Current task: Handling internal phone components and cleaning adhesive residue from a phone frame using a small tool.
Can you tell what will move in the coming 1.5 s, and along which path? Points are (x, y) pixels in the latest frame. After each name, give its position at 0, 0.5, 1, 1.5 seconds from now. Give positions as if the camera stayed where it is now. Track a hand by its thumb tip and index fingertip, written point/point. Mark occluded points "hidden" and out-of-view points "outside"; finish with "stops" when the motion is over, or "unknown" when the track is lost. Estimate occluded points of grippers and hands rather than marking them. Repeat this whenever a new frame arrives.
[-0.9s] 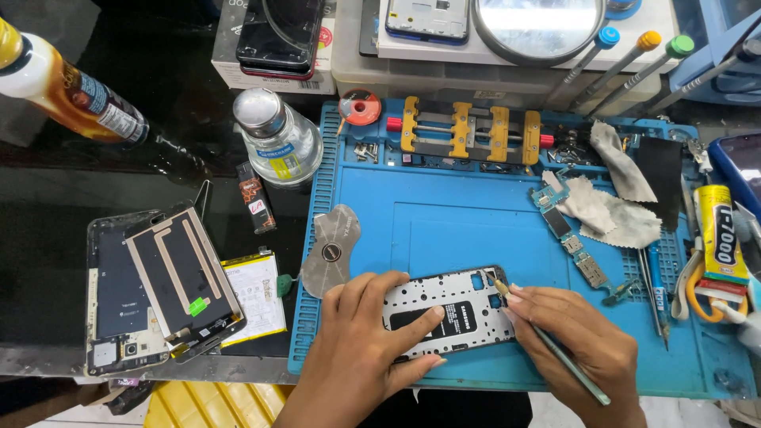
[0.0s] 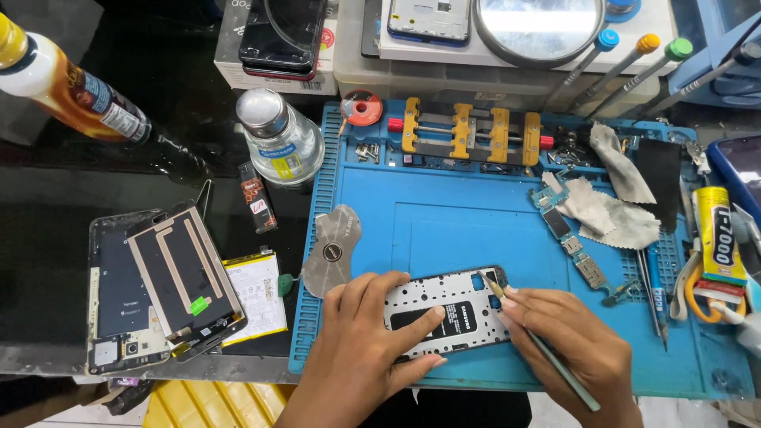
slim green-handled craft knife: (542, 346) (548, 343) (553, 343) (530, 307)
right hand: (504, 331)/(507, 306) (510, 323)/(512, 302) (514, 323)/(519, 300) (507, 319)/(474, 281)

